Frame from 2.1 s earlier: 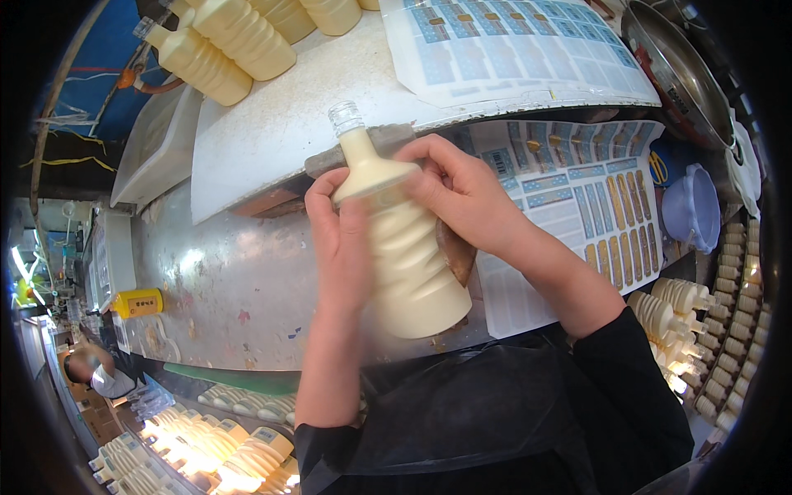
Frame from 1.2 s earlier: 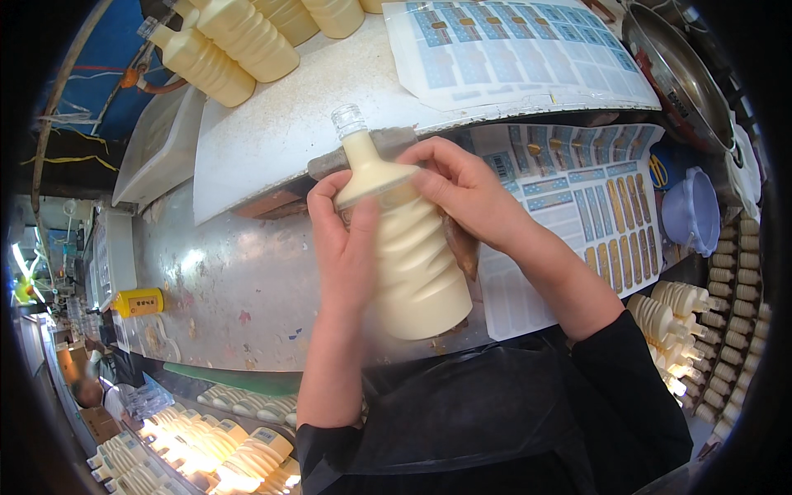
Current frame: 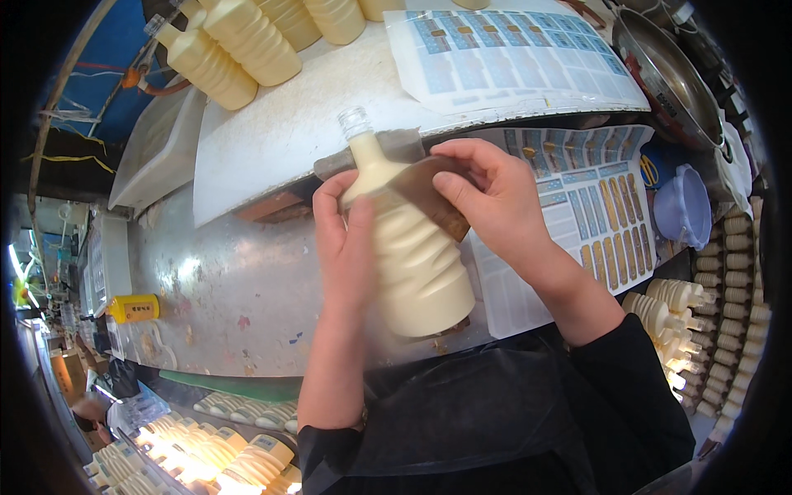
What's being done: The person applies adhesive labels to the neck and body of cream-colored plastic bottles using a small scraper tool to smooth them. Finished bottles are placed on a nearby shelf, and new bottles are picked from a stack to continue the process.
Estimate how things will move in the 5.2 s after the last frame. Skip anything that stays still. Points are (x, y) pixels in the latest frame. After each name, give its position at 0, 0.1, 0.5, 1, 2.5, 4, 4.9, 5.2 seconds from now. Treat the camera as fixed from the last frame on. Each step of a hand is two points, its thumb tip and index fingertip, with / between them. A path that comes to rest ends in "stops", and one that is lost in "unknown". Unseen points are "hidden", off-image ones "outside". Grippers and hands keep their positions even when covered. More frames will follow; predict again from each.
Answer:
brown flat scraper: (433, 194) (446, 182) (413, 213) (458, 250) (467, 251) (448, 253) (436, 175) (370, 219)
gold strip label: (381, 198) (392, 195) (392, 194) (384, 197) (396, 197) (396, 198) (406, 196) (410, 191)
left hand: (363, 197)/(354, 176) (361, 198)/(353, 177) (359, 198)/(354, 179) (319, 207)/(352, 181) (337, 209)/(358, 183) (357, 195)/(365, 185) (326, 211)/(362, 189) (323, 213)/(361, 188)
right hand: (441, 175)/(435, 151) (451, 169)/(448, 148) (431, 258)/(414, 242) (412, 184)/(421, 167) (417, 192)/(419, 165) (399, 196)/(421, 170) (451, 193)/(444, 179) (406, 261)/(376, 247)

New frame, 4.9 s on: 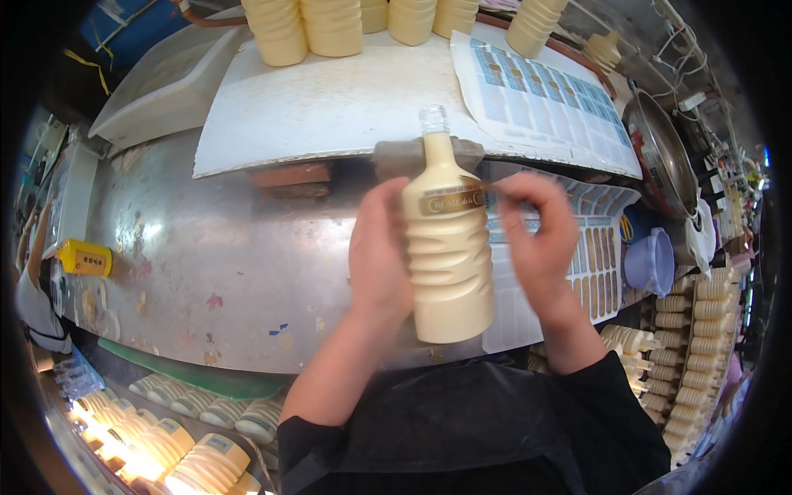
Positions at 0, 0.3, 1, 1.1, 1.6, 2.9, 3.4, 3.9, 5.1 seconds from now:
brown flat scraper: (490, 188) (440, 210) (430, 147) (444, 153) (453, 150) (459, 159) (428, 145) (443, 148) (445, 149)
gold strip label: (452, 200) (458, 196) (439, 199) (436, 199) (422, 201) (441, 201) hidden hidden (420, 198)
left hand: (369, 194)/(405, 183) (365, 194)/(404, 182) (397, 184)/(407, 183) (404, 189)/(400, 184) (391, 192)/(403, 184) (414, 193)/(406, 182) (386, 192)/(399, 181) (452, 249)/(409, 182) (457, 258)/(405, 207)
right hand: (499, 207)/(499, 193) (461, 258)/(446, 237) (456, 153)/(455, 115) (463, 156)/(462, 121) (463, 151)/(463, 115) (469, 158)/(467, 122) (437, 163)/(436, 124) (461, 160)/(464, 122) (458, 147)/(457, 117)

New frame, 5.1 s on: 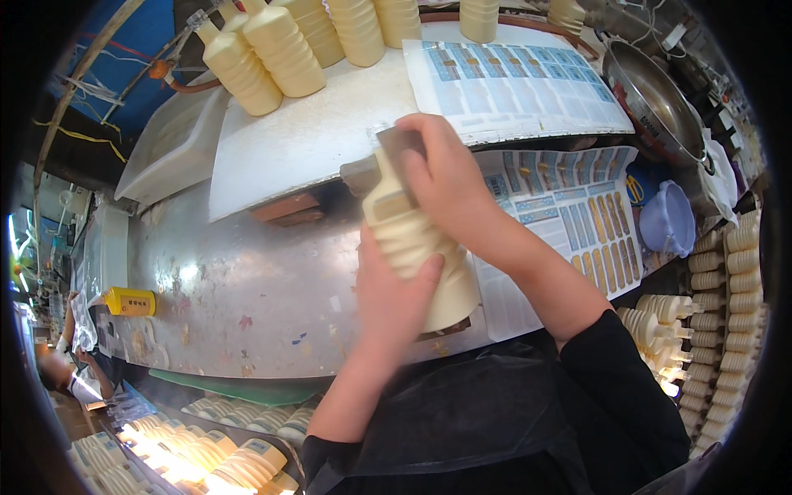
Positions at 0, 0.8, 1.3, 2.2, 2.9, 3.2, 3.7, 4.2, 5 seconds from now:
brown flat scraper: (398, 157) (421, 151) (424, 157) (519, 132) (548, 179) (523, 283) (506, 310) (492, 331) (490, 332)
gold strip label: (391, 205) (402, 200) (391, 203) (395, 205) (397, 194) (402, 190) stops
blue and gold label: hidden hidden hidden hidden (525, 113) (462, 217) (433, 292) stops
left hand: (434, 253)/(383, 216) (441, 268)/(372, 205) (428, 264)/(352, 210) (415, 279)/(358, 228) (411, 296)/(360, 252) (414, 307)/(379, 262) (414, 290)/(376, 258) stops
right hand: (410, 153)/(403, 125) (426, 155)/(420, 129) (442, 165)/(444, 129) (513, 101)/(509, 101) (536, 142)/(531, 132) (496, 234)/(482, 228) (482, 299)/(463, 297) (453, 285)/(454, 258) (448, 288)/(451, 259)

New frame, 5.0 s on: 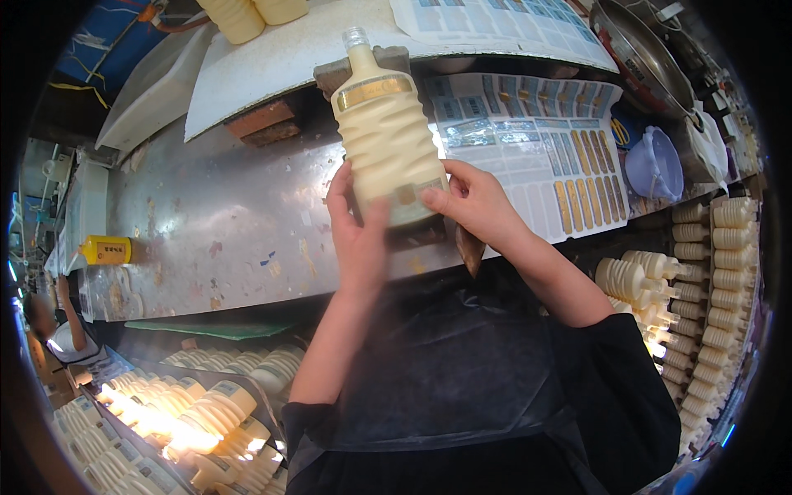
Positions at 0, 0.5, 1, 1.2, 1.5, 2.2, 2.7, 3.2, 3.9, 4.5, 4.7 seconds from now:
brown flat scraper: (469, 247) (475, 249) (474, 248) (477, 231) (429, 192) (442, 196) (452, 200) (425, 212) (396, 233) (386, 226) (382, 223)
blue and gold label: (405, 197) (406, 196) (406, 196) (406, 196) (393, 201) (403, 197) (402, 197) (415, 192) (435, 189) (430, 192) (425, 189)
left hand: (380, 195)/(348, 164) (374, 205)/(352, 175) (375, 205)/(351, 175) (377, 207)/(352, 175) (382, 208)/(351, 175) (369, 198)/(347, 177) (363, 201)/(351, 179) (385, 213)/(357, 177) (409, 214)/(379, 174) (405, 218)/(372, 178) (402, 217)/(369, 179)
right hand: (422, 194)/(427, 171) (434, 191)/(425, 169) (434, 191)/(427, 170) (452, 171)/(434, 161) (442, 187)/(433, 161) (455, 193)/(452, 167) (468, 194)/(470, 168) (453, 220)/(443, 214) (433, 264)/(413, 247) (417, 260)/(395, 243) (412, 250)/(391, 232)

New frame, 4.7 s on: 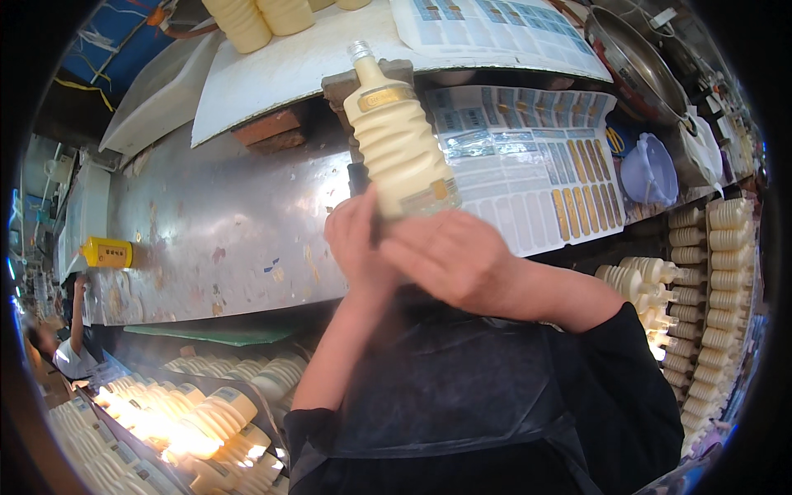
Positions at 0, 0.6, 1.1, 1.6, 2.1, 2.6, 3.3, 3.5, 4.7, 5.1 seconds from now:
cream ribbed bottle: (397, 146) (390, 148) (389, 149) (386, 149) (384, 153) (382, 152) (382, 150) (384, 149) (389, 147) (387, 156)
brown flat scraper: (389, 228) (448, 208) (426, 231) (434, 229) (464, 208) (459, 209) (443, 202) (431, 196) (403, 196) (369, 90)
gold strip label: (385, 97) (381, 101) (377, 104) (376, 104) (370, 106) (369, 104) (372, 103) (373, 101) (379, 101) (385, 118)
blue and gold label: (428, 198) (407, 209) (404, 210) (401, 211) (398, 212) (400, 212) (395, 210) (392, 215) (384, 215) (402, 211)
left hand: (405, 225)/(374, 187) (399, 233)/(364, 191) (385, 211)/(350, 181) (388, 207)/(349, 180) (365, 205)/(346, 182) (371, 206)/(346, 183) (362, 208)/(353, 183) (364, 208)/(355, 186) (333, 203)/(348, 187) (346, 110)/(345, 103)
right hand: (417, 255)/(397, 236) (449, 199)/(455, 184) (434, 217)/(437, 199) (450, 215)/(452, 196) (467, 198)/(470, 184) (466, 197)/(468, 181) (454, 220)/(457, 211) (452, 228)/(444, 214) (410, 206)/(413, 192) (395, 98)/(389, 79)

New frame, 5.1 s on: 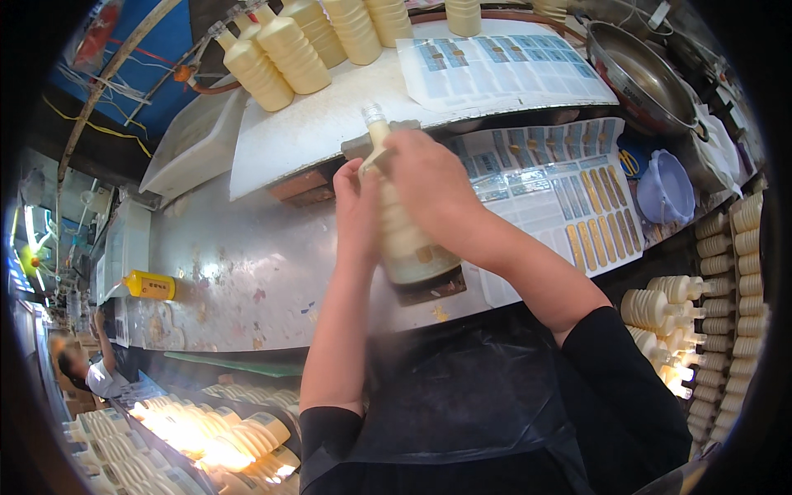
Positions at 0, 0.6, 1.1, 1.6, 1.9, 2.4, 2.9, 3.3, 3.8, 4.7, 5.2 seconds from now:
cream ribbed bottle: (405, 210) (395, 241) (377, 366) outside outside outside hidden hidden hidden hidden hidden
brown flat scraper: (380, 155) (434, 192) (457, 161) (393, 135) (352, 155) (366, 166) (382, 174) (472, 195) (498, 203) (463, 259) (511, 237)
cream ribbed bottle: (292, 53) (292, 53) (292, 53) (292, 53) (292, 53) (292, 53) (292, 53) (292, 53) (291, 57) (384, 203) (403, 212)
gold strip label: (398, 178) (406, 211) hidden hidden hidden hidden hidden hidden hidden hidden hidden
blue and gold label: (421, 260) (446, 290) hidden hidden hidden hidden hidden hidden hidden hidden hidden
left hand: (363, 171)/(363, 162) (361, 188)/(363, 176) (421, 415)/(416, 411) outside unknown
right hand: (404, 160)/(397, 141) (440, 178)/(433, 157) (460, 137)/(446, 116) (391, 121)/(371, 100) (359, 148)/(332, 122) (372, 157)/(346, 130) (394, 175)/(371, 148) (478, 191)/(457, 157) (506, 203)/(489, 179) (419, 230)/(417, 180) (481, 190)/(477, 196)

